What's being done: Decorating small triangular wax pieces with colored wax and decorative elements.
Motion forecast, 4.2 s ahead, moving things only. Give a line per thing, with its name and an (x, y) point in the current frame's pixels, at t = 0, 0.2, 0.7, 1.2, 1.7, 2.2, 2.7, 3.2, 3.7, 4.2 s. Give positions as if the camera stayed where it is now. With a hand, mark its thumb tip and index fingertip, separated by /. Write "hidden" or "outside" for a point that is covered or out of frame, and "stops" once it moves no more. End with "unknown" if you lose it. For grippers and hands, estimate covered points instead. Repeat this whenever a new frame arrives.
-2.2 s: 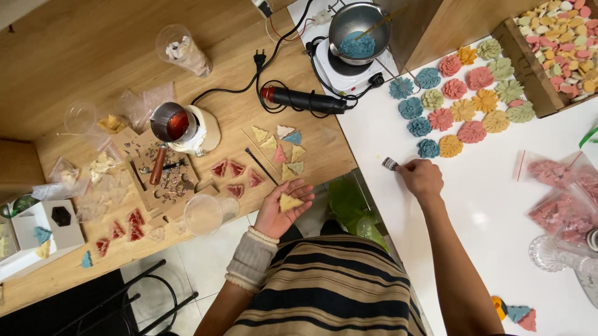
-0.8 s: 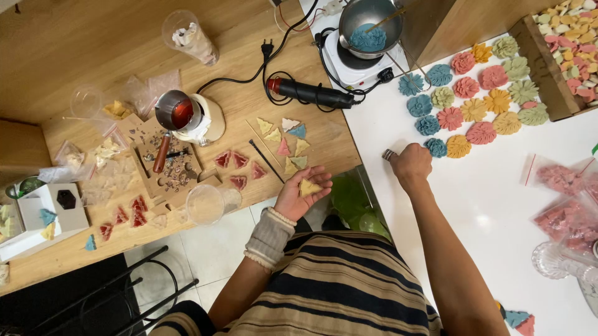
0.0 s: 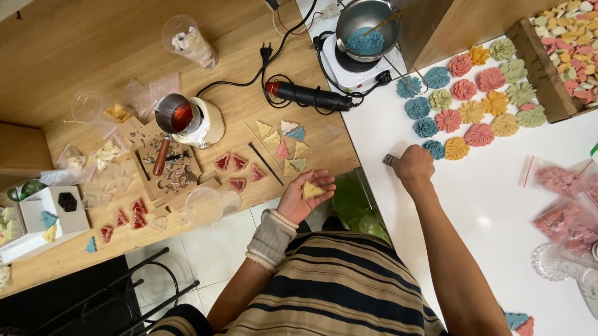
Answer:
small metal fork: (392, 161) (388, 159) (398, 162) (387, 156) (376, 157) (403, 217) (386, 195) (381, 185) (377, 180) (309, 143)
pale yellow triangular wax piece: (311, 190) (308, 191) (303, 189) (302, 192) (305, 178) (309, 165) (311, 153) stops
left hand: (309, 171)/(325, 172) (306, 171)/(322, 172) (299, 168)/(317, 173) (303, 174)/(312, 177) (341, 155)/(339, 162) (337, 155)/(332, 143) (348, 190)/(363, 168) (348, 187)/(366, 171) (349, 186)/(368, 172) (275, 155)/(279, 131)
right hand: (389, 161)/(407, 161) (386, 159)/(404, 160) (398, 164)/(410, 167) (388, 157)/(400, 160) (379, 159)/(391, 164) (402, 214)/(412, 225) (382, 193)/(397, 204) (378, 183)/(392, 190) (377, 180)/(386, 188) (310, 144)/(317, 155)

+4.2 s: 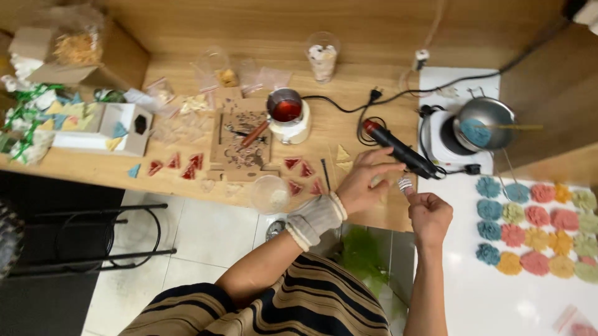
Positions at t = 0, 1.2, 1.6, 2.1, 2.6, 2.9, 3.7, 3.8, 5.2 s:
small metal fork: (407, 190) (296, 112) (342, 199) (412, 300) (412, 259) (415, 250) (447, 268) (442, 264) (273, 119)
left hand: (382, 186)/(401, 169) (253, 126)/(261, 113) (271, 113)/(276, 98) (316, 176)/(324, 163) (356, 222)/(363, 211) (362, 230)/(366, 220) (355, 229)/(357, 219) (359, 230)/(361, 220) (267, 108)/(270, 104)
right hand: (409, 192)/(408, 204) (298, 117)/(297, 118) (342, 204)/(340, 199) (414, 306)/(414, 308) (417, 267)/(417, 267) (420, 257)/(420, 258) (451, 271)/(449, 273) (447, 270)/(447, 272) (277, 120)/(277, 124)

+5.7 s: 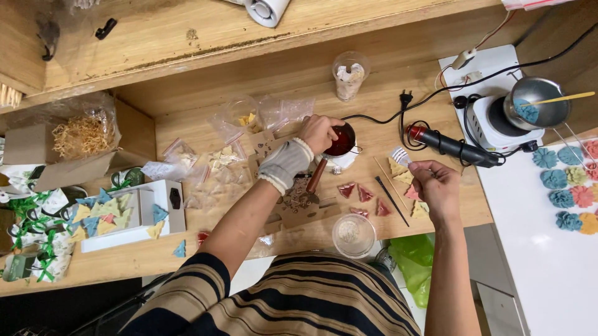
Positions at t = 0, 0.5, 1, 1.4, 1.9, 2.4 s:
small metal fork: (406, 161) (352, 140) (353, 133) (347, 128) (479, 211) (508, 204)
left hand: (327, 137)/(342, 124) (324, 139)/(343, 121) (318, 138)/(336, 128) (322, 137)/(339, 122) (347, 145)/(356, 131) (402, 156)/(406, 150)
right hand: (413, 166)/(410, 168) (365, 145)/(363, 144) (362, 134)/(360, 134) (362, 136)/(359, 137) (462, 216)/(461, 212) (479, 210)/(486, 209)

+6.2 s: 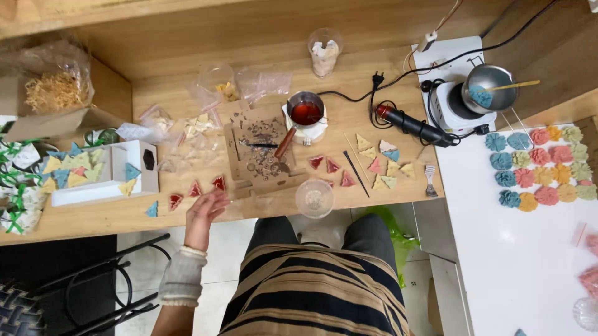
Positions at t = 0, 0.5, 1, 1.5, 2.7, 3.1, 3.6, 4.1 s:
pale yellow triangular wax piece: (407, 170) (407, 170) (408, 171) (322, 196) (315, 181) (321, 186) stops
thin wooden skewer: (358, 161) (358, 161) (358, 161) (358, 161) (380, 146) (394, 188) (370, 201) (371, 210)
left hand: (212, 200)/(221, 195) (265, 223)/(278, 219) (273, 221)/(282, 216) (307, 180)/(333, 180) (301, 170)/(326, 169) (307, 180)/(324, 174) (309, 186)/(319, 170) (305, 187)/(320, 174)

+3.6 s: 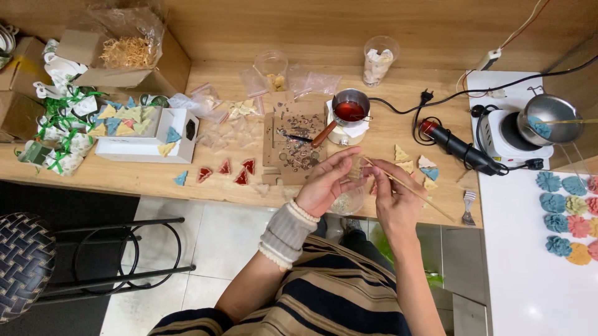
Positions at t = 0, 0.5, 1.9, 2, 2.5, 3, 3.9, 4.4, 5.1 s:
pale yellow triangular wax piece: (356, 168) (355, 170) (352, 171) (352, 170) (351, 168) (351, 167) (346, 167) (347, 178) (358, 182)
thin wooden skewer: (409, 189) (411, 197) (409, 194) (409, 192) (409, 195) (412, 191) (405, 195) (422, 185) (407, 189)
left hand: (346, 162)/(358, 151) (342, 162)/(359, 154) (339, 164)/(355, 152) (339, 165)/(356, 152) (338, 162)/(355, 150) (334, 161)/(352, 149) (333, 162)/(349, 145) (342, 191)/(345, 171) (364, 202)/(365, 163)
right hand: (377, 169)/(374, 162) (372, 177)/(369, 171) (372, 177)/(369, 172) (372, 176)/(370, 170) (370, 177)/(367, 173) (371, 177)/(366, 173) (368, 177)/(366, 173) (374, 172)/(373, 170) (369, 173)/(368, 172)

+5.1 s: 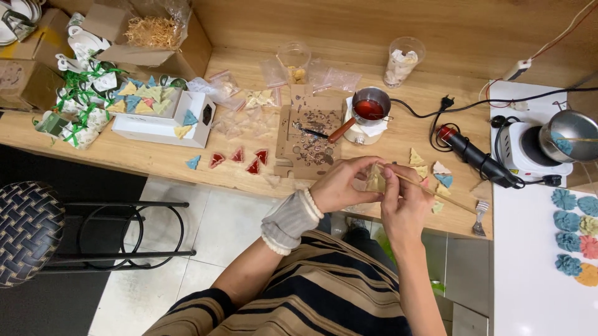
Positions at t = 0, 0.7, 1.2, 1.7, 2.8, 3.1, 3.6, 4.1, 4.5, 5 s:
pale yellow triangular wax piece: (375, 179) (370, 179) (366, 179) (370, 181) (368, 173) stops
thin wooden skewer: (427, 189) (432, 184) (424, 176) (435, 180) (434, 191) (431, 188) (428, 186) (437, 186) (434, 183) (432, 183)
left hand: (381, 198)/(385, 160) (377, 197)/(378, 160) (368, 198)/(376, 159) (373, 196)/(379, 162) (372, 188)/(368, 153) (371, 188)/(367, 153) (367, 187)/(365, 149) stops

